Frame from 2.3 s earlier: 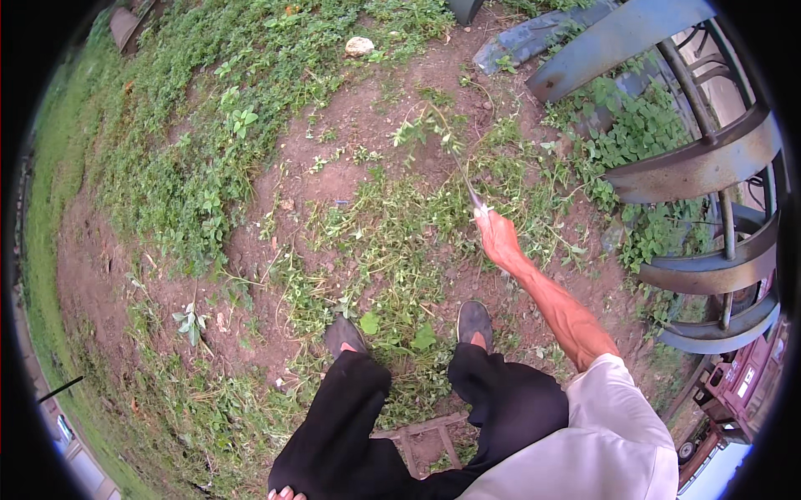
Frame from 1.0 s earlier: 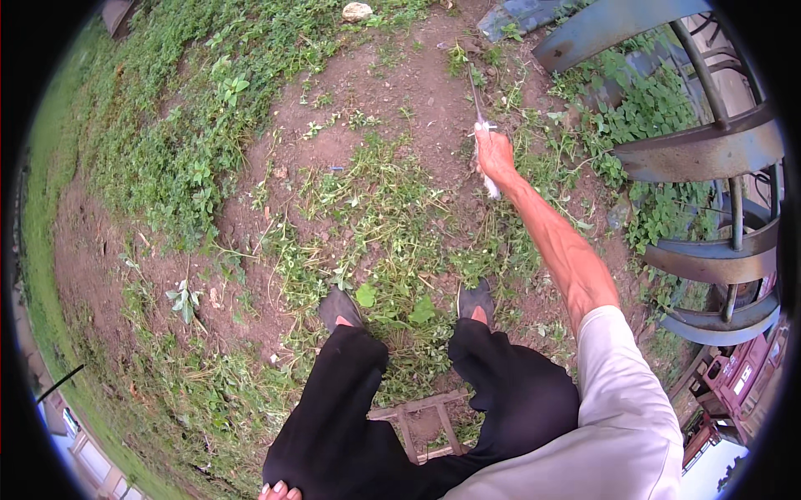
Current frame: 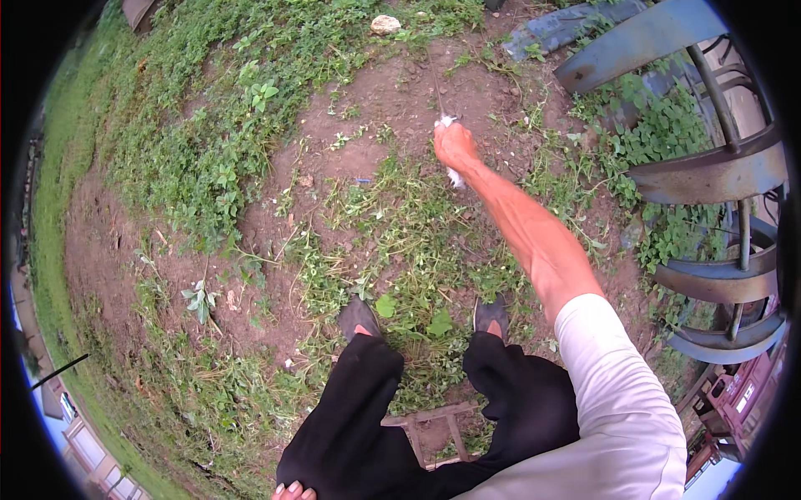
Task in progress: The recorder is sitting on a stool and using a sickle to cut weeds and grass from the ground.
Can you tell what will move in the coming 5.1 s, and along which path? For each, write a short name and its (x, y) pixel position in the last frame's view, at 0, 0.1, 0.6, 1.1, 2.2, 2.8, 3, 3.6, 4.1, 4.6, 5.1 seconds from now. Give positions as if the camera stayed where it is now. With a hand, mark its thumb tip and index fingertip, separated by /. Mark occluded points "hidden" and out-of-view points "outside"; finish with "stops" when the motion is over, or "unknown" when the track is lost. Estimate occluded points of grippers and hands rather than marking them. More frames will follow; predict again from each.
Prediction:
sickle with white-wrapped handle: (443, 114) (436, 150) (463, 163) (490, 224) (550, 336) (556, 243) (562, 315) (556, 237) (566, 285) (571, 191) (543, 325)
left hand: outside/(311, 499) outside/(311, 497) outside/(315, 499) outside outside outside outside outside outside/(316, 499) stops
right hand: (442, 131)/(448, 147) (438, 176)/(446, 186) (466, 181)/(477, 191) (492, 240)/(500, 252) (549, 350)/(549, 356) (552, 257)/(552, 270) (558, 329)/(558, 336) (555, 251)/(553, 263) (564, 300)/(559, 312) (564, 211)/(563, 223) (539, 341)/(538, 349)

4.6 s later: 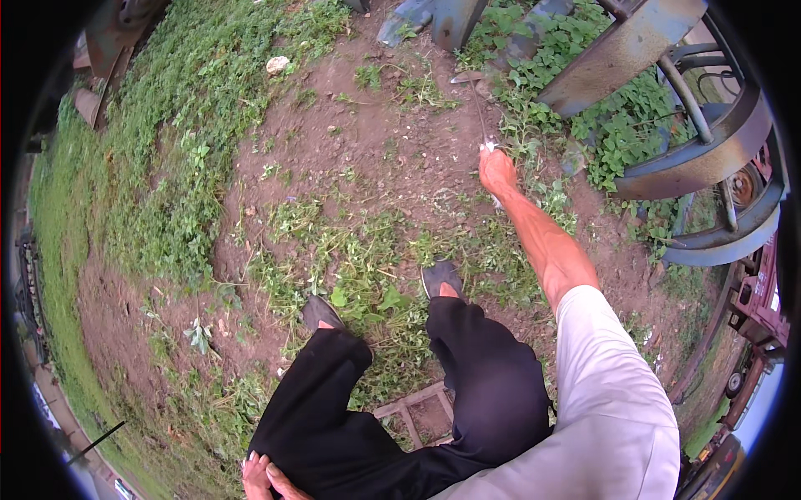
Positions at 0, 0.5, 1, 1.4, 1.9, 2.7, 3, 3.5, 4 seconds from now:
sickle with white-wrapped handle: (484, 137) (507, 277) (533, 282) (557, 286) (435, 220) (272, 206) (270, 186) (279, 225) (294, 320)
left hand: (268, 467)/(263, 458) (265, 471)/(263, 463) (263, 467)/(261, 465) (294, 481)/(289, 483) (387, 496)/(387, 489) (356, 479)/(352, 469) (335, 466)/(328, 453) (330, 460)/(322, 448) (324, 459)/(318, 448)
right hand: (482, 158)/(490, 171) (507, 294)/(512, 303) (532, 294)/(527, 309) (556, 281)/(551, 287) (466, 269)/(466, 279) (273, 217)/(291, 225) (270, 211)/(286, 215) (285, 241)/(299, 243) (300, 324)/(313, 321)

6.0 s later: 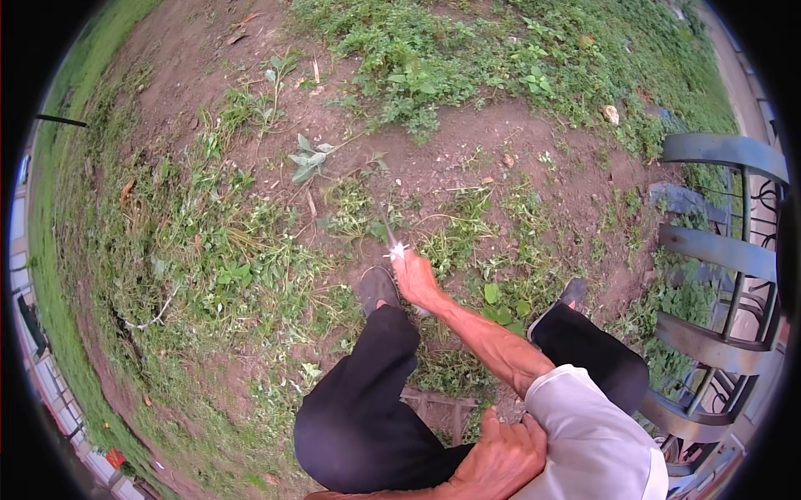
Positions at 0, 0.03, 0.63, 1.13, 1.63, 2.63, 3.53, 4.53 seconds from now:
sickle with white-wrapped handle: (392, 239) (409, 222) (410, 199) (367, 241) (376, 205) (432, 130) (345, 168) (453, 162)
left hand: (521, 443)/(515, 434) (520, 443)/(514, 434) (520, 436)/(516, 429) (513, 432)/(511, 411) (516, 432)/(516, 407) (508, 424)/(507, 398) (502, 412)/(504, 376) (515, 406)/(520, 372)
right hand: (399, 251)/(406, 258) (412, 238)/(416, 246) (414, 216)/(418, 225) (378, 256)/(385, 261) (377, 224)/(387, 232) (405, 154)/(407, 168) (354, 182)/(363, 191) (452, 178)/(458, 189)

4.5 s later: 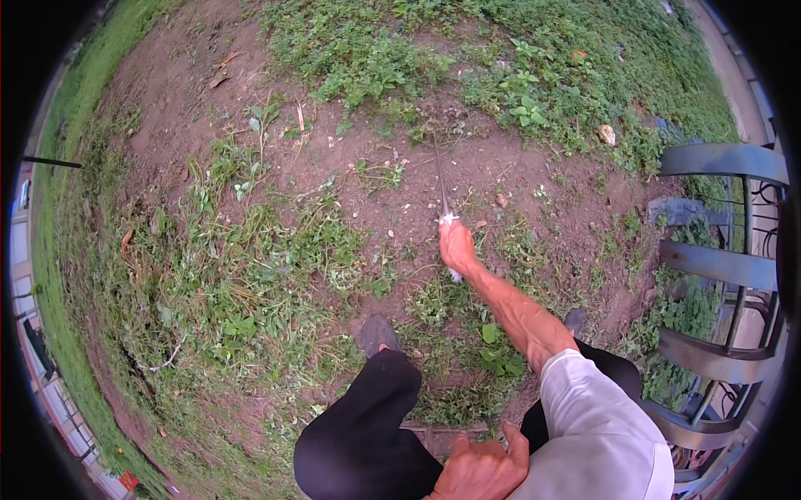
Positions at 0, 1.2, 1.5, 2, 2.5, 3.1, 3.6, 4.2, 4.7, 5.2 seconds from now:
sickle with white-wrapped handle: (444, 204) (495, 158) (501, 181) (521, 231) (560, 149) (580, 140) (583, 224) (476, 344) (537, 334) (544, 243)
left hand: (500, 462)/(504, 432) (529, 457)/(538, 428) (526, 458)/(534, 430) (530, 463)/(539, 435) (525, 458)/(533, 431) (528, 454)/(534, 430) (527, 472)/(537, 447) (525, 495)/(535, 473) (510, 493)/(521, 477) (510, 494)/(520, 477)
right hand: (444, 221)/(450, 231) (488, 177)/(494, 187) (503, 194)/(510, 204) (520, 246)/(521, 258) (554, 164)/(556, 182) (570, 151)/(571, 168) (574, 228)/(566, 244) (474, 358)/(481, 362) (522, 337)/(518, 349) (539, 250)/(533, 265)

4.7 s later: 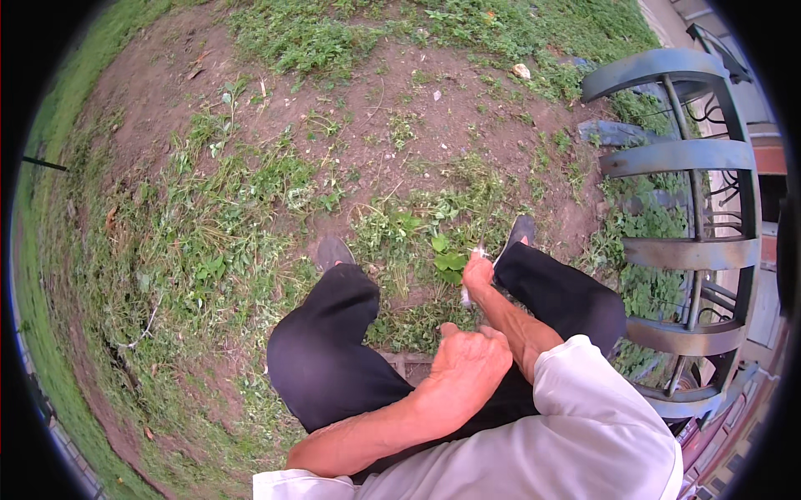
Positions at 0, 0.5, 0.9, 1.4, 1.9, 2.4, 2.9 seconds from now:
sickle with white-wrapped handle: (479, 247) (466, 166) (419, 229) (437, 218) (481, 199) (484, 207) (489, 220)
left hand: (476, 361)/(481, 336) (475, 360)/(479, 335) (476, 361)/(481, 335) (483, 357)/(488, 331) (476, 357)/(483, 331) (475, 341)/(475, 333) (448, 284)/(432, 281)
right hand: (465, 251)/(466, 267) (462, 172)/(461, 189) (422, 238)/(431, 248) (439, 230)/(446, 241) (467, 210)/(469, 226) (433, 336)/(441, 327) (493, 245)/(489, 264)

